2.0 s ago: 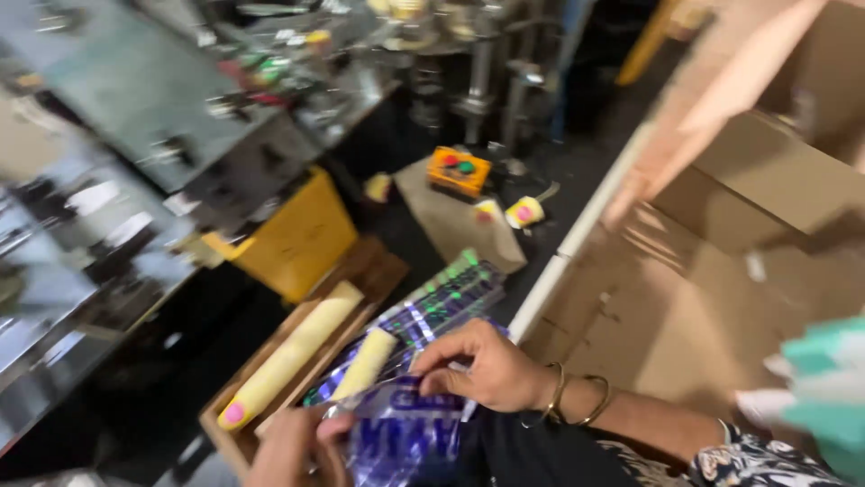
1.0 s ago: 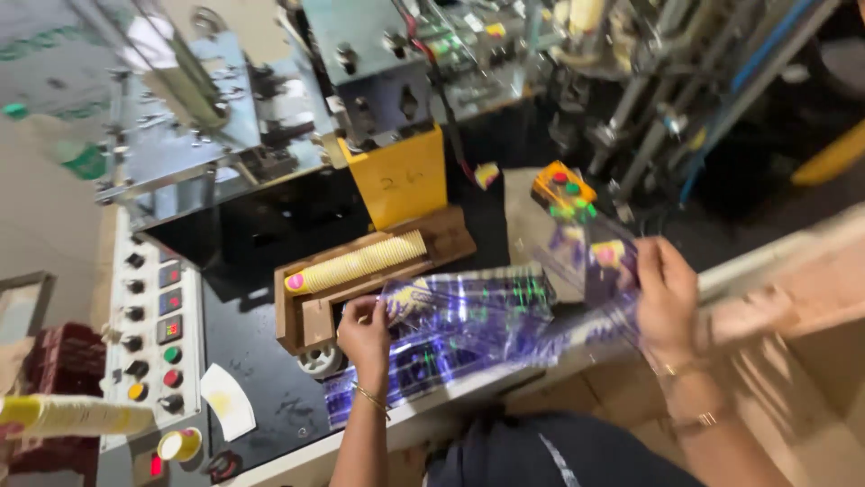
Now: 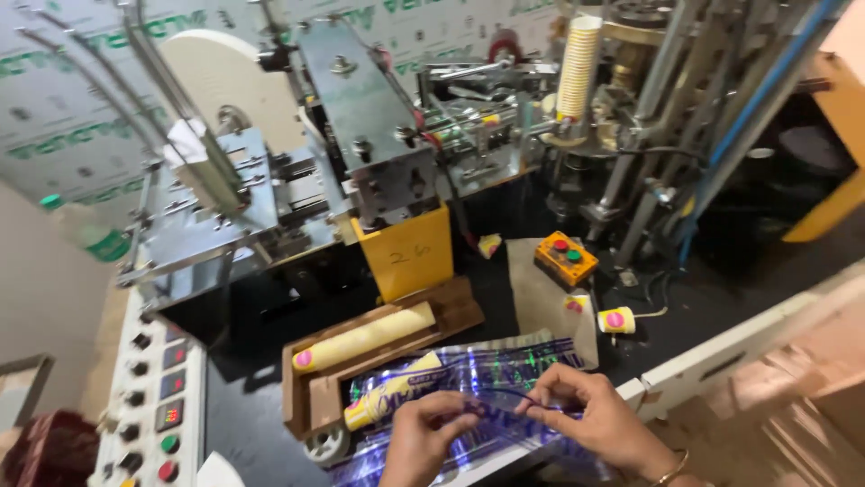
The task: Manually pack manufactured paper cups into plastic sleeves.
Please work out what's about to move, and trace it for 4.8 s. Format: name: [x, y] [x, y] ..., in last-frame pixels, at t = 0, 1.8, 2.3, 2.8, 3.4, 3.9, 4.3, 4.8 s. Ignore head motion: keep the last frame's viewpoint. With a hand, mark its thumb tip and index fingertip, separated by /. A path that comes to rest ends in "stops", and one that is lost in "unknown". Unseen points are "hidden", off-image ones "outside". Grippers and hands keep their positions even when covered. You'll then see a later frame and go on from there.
clear plastic sleeve with purple print: [503, 426] [507, 419] [541, 419] [530, 434] [565, 448] [546, 429] [519, 443] [500, 405]
right hand: [533, 413]/[541, 405] [646, 439]/[635, 431] [696, 451]/[688, 437] [693, 457]/[705, 470] [601, 434]/[605, 444] [547, 424]/[551, 410] [526, 413]/[524, 399] [544, 427]/[537, 425]

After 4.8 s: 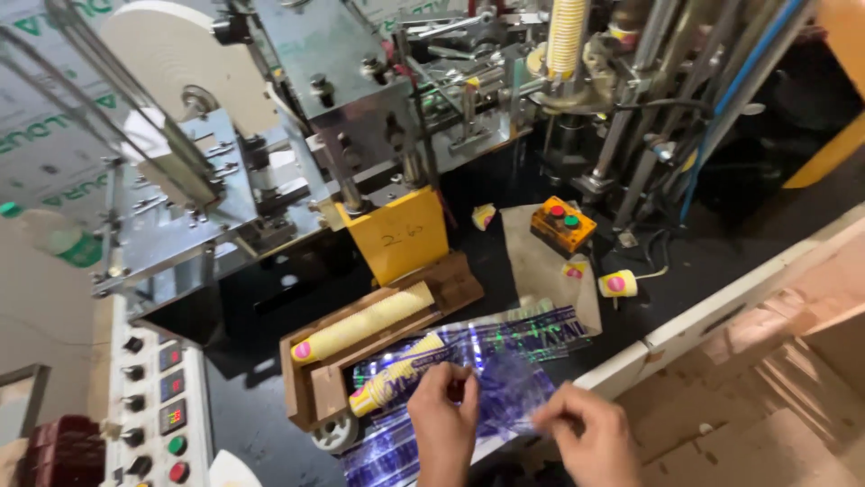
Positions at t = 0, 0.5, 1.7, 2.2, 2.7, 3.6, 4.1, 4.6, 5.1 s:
clear plastic sleeve with purple print: [507, 395] [536, 402] [455, 349] [420, 335] [382, 319] [436, 283] [455, 277] [529, 384] [589, 470]
long stack of yellow paper cups: [362, 323] [362, 323] [377, 302] hidden hidden [464, 431] [504, 391] [552, 437] [589, 473]
left hand: [475, 374]/[468, 378] [445, 407]/[433, 379] [318, 323]/[312, 298] unknown
right hand: [553, 414]/[546, 412] [574, 355]/[566, 355] [476, 336]/[478, 338] [389, 287]/[385, 279] [376, 280]/[378, 272] [453, 293]/[455, 290] [530, 348]/[546, 357] unknown

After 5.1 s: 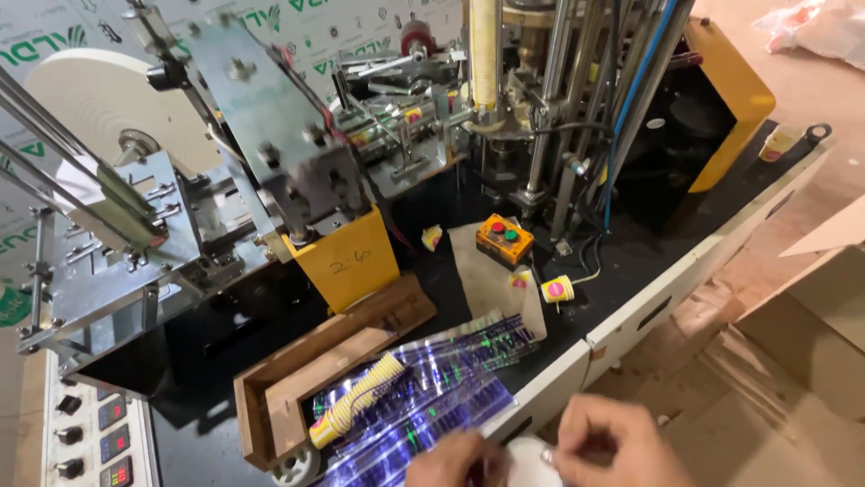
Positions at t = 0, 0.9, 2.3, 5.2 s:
clear plastic sleeve with purple print: [527, 464] outside outside [642, 470]
long stack of yellow paper cups: [527, 467] outside outside [637, 477]
left hand: [498, 462]/[497, 460] [571, 451]/[567, 448] [472, 482]/[460, 482] [619, 485]/[644, 472]
right hand: [558, 460]/[579, 452] outside [540, 467]/[536, 466] outside

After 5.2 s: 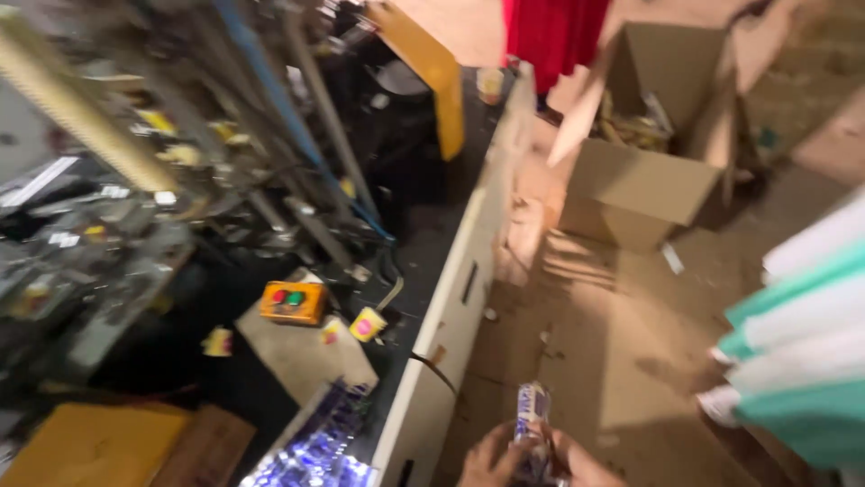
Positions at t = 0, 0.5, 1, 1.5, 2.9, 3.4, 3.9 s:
clear plastic sleeve with purple print: [532, 426] [653, 114] hidden hidden hidden hidden hidden
long stack of yellow paper cups: [532, 436] [651, 118] hidden hidden hidden hidden hidden
left hand: [518, 464]/[528, 440] outside outside outside outside unknown
right hand: [524, 461]/[520, 468] [686, 131]/[680, 133] [325, 467]/[315, 458] outside outside outside outside

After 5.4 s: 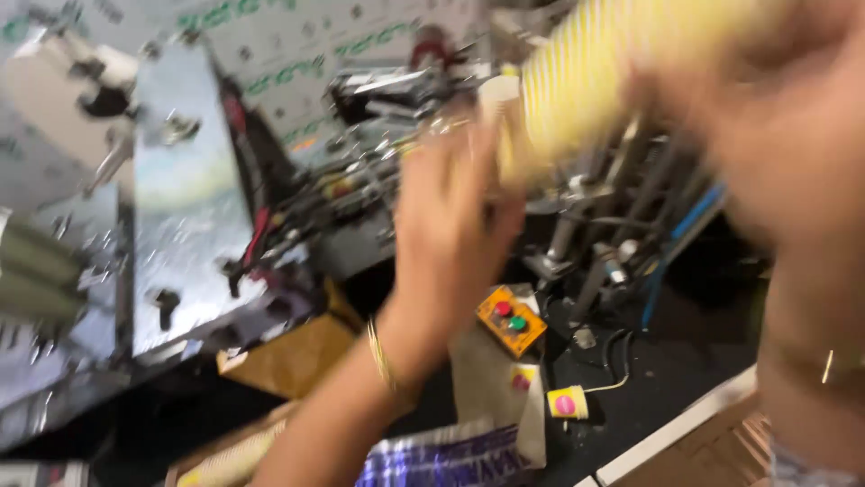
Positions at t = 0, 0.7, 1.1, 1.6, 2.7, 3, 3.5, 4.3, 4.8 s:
medium stack of yellow paper cups: [230, 463] [251, 485] [254, 483] [247, 484] outside stops
tall stack of yellow paper cups: [608, 74] [371, 408] [361, 410] [352, 416] [333, 437] stops
left hand: [504, 198]/[493, 112] [331, 448]/[337, 418] [312, 458]/[309, 425] [365, 436]/[341, 411] outside outside outside outside outside
right hand: [663, 128]/[706, 70] [400, 413]/[421, 382] [394, 423]/[382, 389] [370, 431]/[354, 401] outside outside outside outside outside

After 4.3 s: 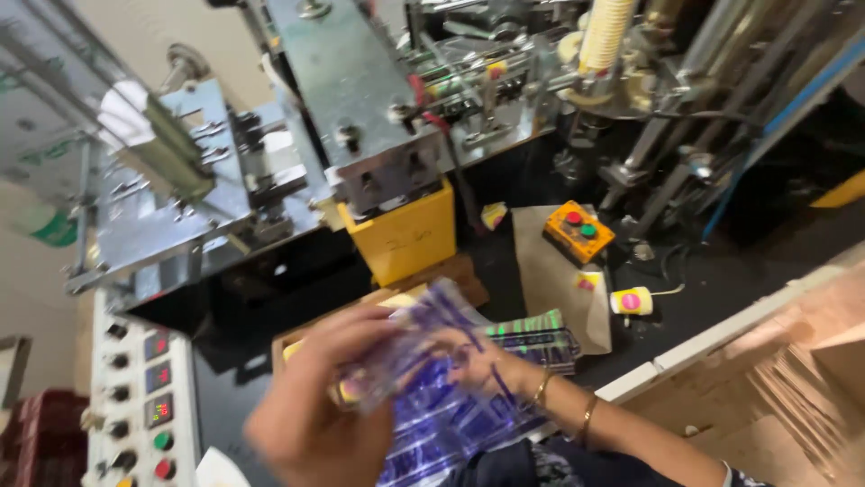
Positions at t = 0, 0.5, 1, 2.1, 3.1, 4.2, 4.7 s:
clear plastic sleeve with purple print: [412, 341] [344, 426] [414, 383] [582, 458] outside outside outside
left hand: [395, 355]/[393, 323] [195, 475]/[176, 453] [238, 428]/[258, 425] outside/[436, 461] [584, 463]/[589, 457] [598, 460]/[590, 448] [608, 476]/[604, 462]
right hand: [448, 412]/[425, 345] [491, 388]/[485, 385] [555, 310]/[545, 323] [692, 370]/[687, 383] [602, 482]/[605, 441] [671, 470]/[664, 464] [640, 477]/[637, 434]

